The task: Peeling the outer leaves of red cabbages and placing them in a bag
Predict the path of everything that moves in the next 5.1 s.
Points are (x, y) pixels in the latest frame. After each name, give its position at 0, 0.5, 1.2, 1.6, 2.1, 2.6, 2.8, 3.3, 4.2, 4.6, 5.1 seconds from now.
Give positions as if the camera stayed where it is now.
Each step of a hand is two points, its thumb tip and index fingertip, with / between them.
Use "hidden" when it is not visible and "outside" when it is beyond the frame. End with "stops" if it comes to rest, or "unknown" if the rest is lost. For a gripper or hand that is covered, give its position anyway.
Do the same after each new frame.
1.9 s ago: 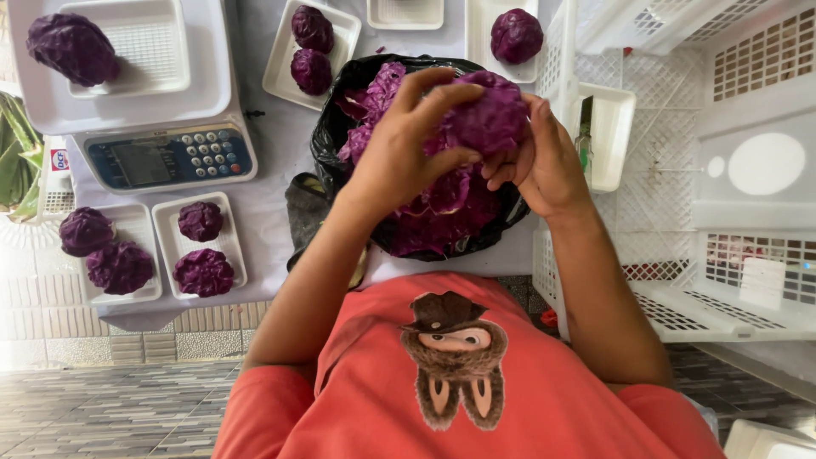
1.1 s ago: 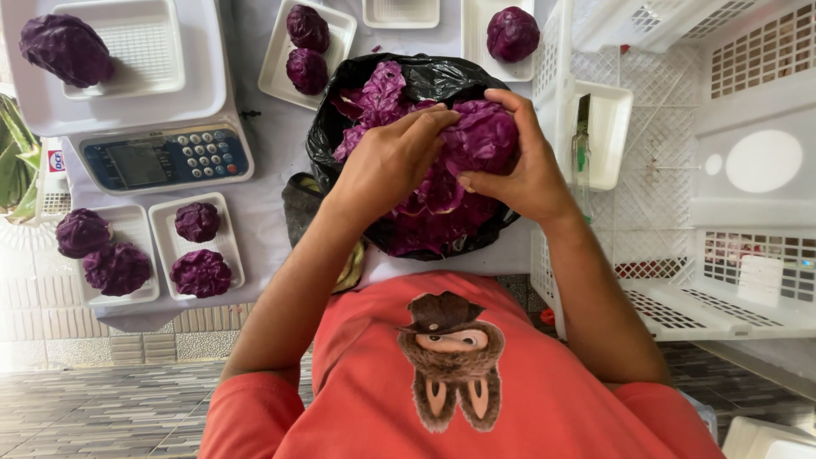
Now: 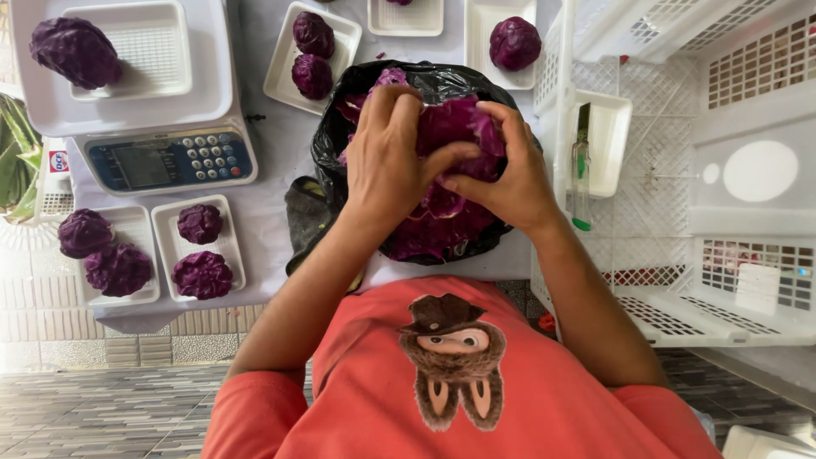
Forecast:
red cabbage head: (459, 140) (465, 156) (463, 159) (458, 162) (454, 163) (456, 143) (455, 149) (459, 146) (484, 128) (498, 122) (474, 135)
left hand: (471, 149)/(419, 118) (439, 151)/(452, 117) (441, 159)/(444, 124) (423, 162)/(442, 129) (399, 137)/(405, 119) (434, 164)/(420, 132) (439, 160)/(416, 124) (423, 160)/(425, 125) (436, 174)/(420, 129) (441, 161)/(410, 95) (497, 175)/(439, 99)
right hand: (441, 185)/(479, 99) (443, 206)/(464, 115) (451, 206)/(467, 120) (451, 208)/(460, 123) (453, 208)/(458, 126) (450, 191)/(481, 102) (440, 196)/(472, 112) (449, 170)/(465, 104) (508, 125)/(505, 93) (541, 107)/(513, 102) (509, 128)/(505, 100)

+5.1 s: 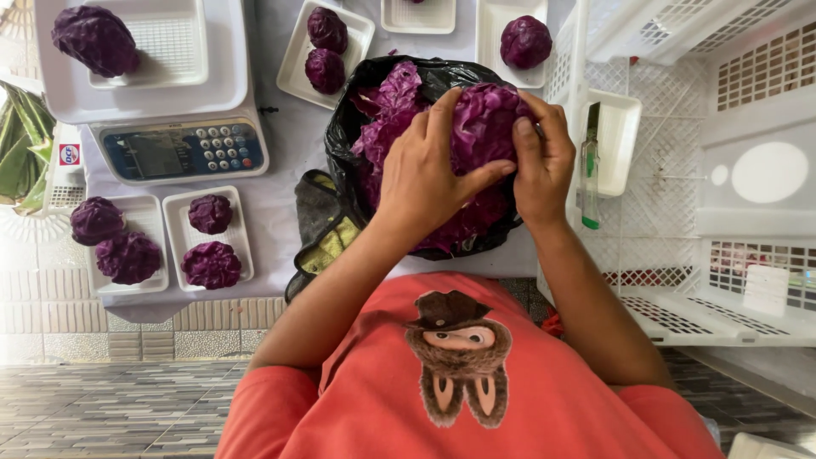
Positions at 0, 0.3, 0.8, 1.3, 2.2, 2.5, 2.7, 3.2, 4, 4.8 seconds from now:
red cabbage head: (488, 128) (488, 130) (466, 134) (409, 136) (424, 129) (434, 127) (430, 130) (427, 139) (424, 141) (428, 148)
green-handled knife: (590, 152) (590, 152) (590, 152) (590, 152) (636, 123) (556, 161) (478, 154) (454, 160) (482, 153) (509, 170)
loose red cabbage leaf: hidden hidden (528, 113) (496, 128) (505, 110) stops
left hand: (510, 167)/(454, 92) (491, 165)/(463, 82) (491, 179)/(448, 93) (349, 108)/(436, 113) (372, 96)/(453, 98) (402, 98)/(425, 88) (405, 101)/(421, 87) (407, 122)/(421, 93) (411, 139)/(414, 98) (398, 158)/(416, 95)
right hand: (524, 121)/(520, 94) (542, 117)/(525, 115) (558, 104)/(540, 108) (512, 140)/(502, 125) (633, 117)/(635, 109) (575, 140)/(554, 90) (491, 186)/(504, 103) (474, 180)/(481, 106) (483, 164)/(484, 108) (512, 140)/(495, 83)

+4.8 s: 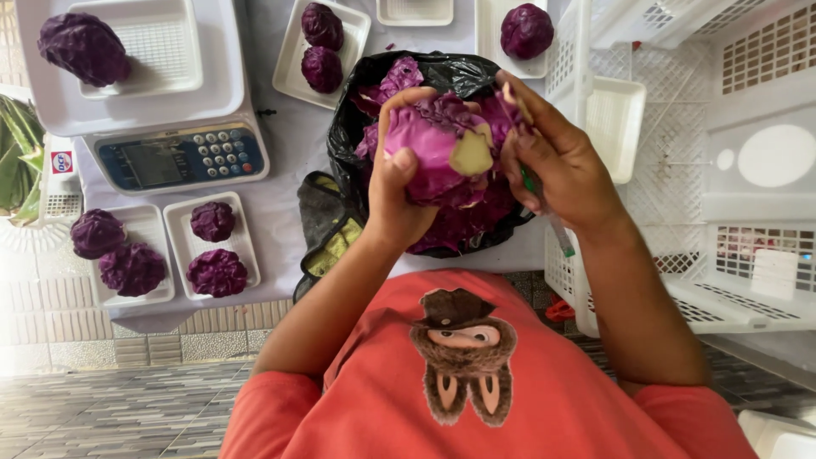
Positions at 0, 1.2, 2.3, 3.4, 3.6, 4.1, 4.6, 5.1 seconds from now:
red cabbage head: (440, 150) (453, 122) (486, 143) (470, 141) (470, 140) (463, 144) (468, 151) (481, 159)
green-handled knife: (525, 172) (605, 124) (623, 113) stops
left hand: (410, 163)/(425, 95) (399, 104)/(446, 87) (460, 135)/(473, 133) (465, 138)/(455, 111) (462, 136)/(457, 113) (475, 154)/(448, 109) (486, 160)/(454, 110) (457, 142)/(471, 125)
right hand: (525, 138)/(506, 80) (594, 131)/(599, 132) (539, 137)/(527, 127) (530, 138)/(539, 134) (528, 131)/(539, 112) (506, 153)/(522, 152) (514, 161)/(500, 130) (558, 115)/(538, 107)

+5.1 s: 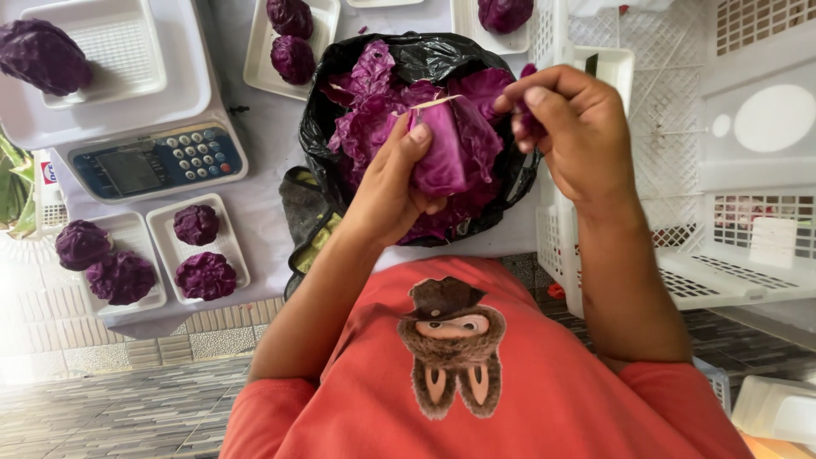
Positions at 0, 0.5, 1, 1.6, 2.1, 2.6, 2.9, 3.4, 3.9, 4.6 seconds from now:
red cabbage head: (453, 147) (445, 150) (449, 164) (427, 148) (423, 138) (415, 142) (425, 155) (430, 161) (431, 152) (429, 147)
torn red cabbage leaves: (528, 115) (500, 140) (494, 116) (513, 101) (509, 101) (489, 110) (493, 156) (497, 175) (511, 194) (492, 195)
left hand: (425, 131)/(441, 111) (455, 156)/(439, 118) (442, 165)/(444, 121) (397, 167)/(421, 100) (401, 134)/(415, 98) (438, 157)/(409, 118) (447, 187)/(432, 120) (424, 161)/(439, 119) (415, 143)/(436, 115) (426, 144)/(433, 102)
right hand: (527, 95)/(507, 88) (488, 159)/(471, 119) (516, 123)/(490, 121) (508, 115)/(519, 99) (487, 133)/(505, 83) (472, 154)/(469, 100) (462, 181)/(450, 140) (488, 143)/(471, 151) (462, 195)/(453, 122) (475, 159)/(450, 113)

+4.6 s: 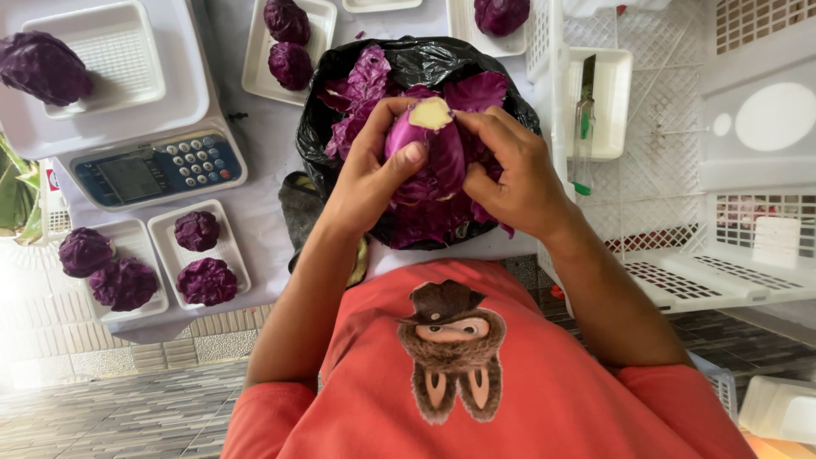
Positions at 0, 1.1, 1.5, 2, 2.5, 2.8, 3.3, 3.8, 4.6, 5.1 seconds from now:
red cabbage head: (426, 150) (439, 166) (434, 163) (430, 171) (415, 169) (414, 158) (341, 164) (306, 165) (328, 195) (385, 196)
torn red cabbage leaves: (490, 198) (515, 216) (507, 213) (513, 216) (506, 212) (502, 187) (531, 146) (432, 121) (424, 112) (433, 114)
left hand: (422, 149)/(428, 106) (430, 171)/(442, 124) (431, 174)/(442, 119) (423, 187)/(450, 129) (388, 188)/(435, 115) (427, 192)/(421, 117) (287, 169)/(363, 142) (247, 176)/(318, 150) (280, 213)/(329, 173) (342, 217)/(381, 171)
right hand: (472, 162)/(446, 117) (476, 178)/(449, 124) (479, 167)/(446, 120) (480, 176)/(448, 130) (490, 181)/(452, 139) (490, 167)/(453, 136) (535, 116)/(503, 81) (413, 116)/(418, 92) (418, 113)/(417, 85) (418, 114)/(417, 82)

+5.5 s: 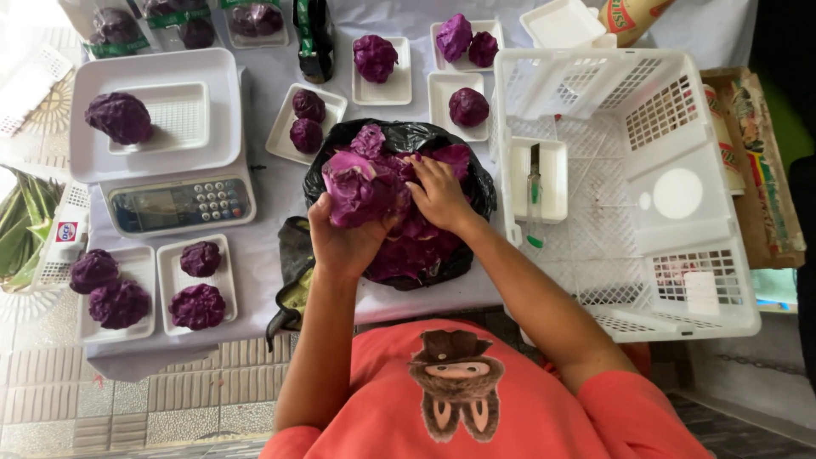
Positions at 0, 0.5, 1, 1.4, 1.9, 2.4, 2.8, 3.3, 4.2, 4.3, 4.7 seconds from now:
red cabbage head: (360, 189) (356, 178) (377, 177) (397, 187) (405, 192) (401, 190) (405, 195) (410, 200) (401, 201) stops
left hand: (320, 197)/(356, 170) (320, 185)/(358, 167) (354, 185)/(369, 159) (407, 203)/(390, 156) (426, 204)/(394, 167) (415, 201)/(394, 164) (416, 202)/(397, 166) (412, 212)/(402, 177) (404, 211)/(396, 174) stops
right hand: (406, 184)/(405, 157) (410, 187)/(411, 161) (424, 169)/(423, 156) (403, 207)/(407, 156) (428, 181)/(414, 162) (429, 173)/(415, 164) (418, 177)/(411, 158) (429, 172)/(422, 178) (419, 173)/(404, 164) (419, 178)/(405, 165) (418, 181)/(406, 165)

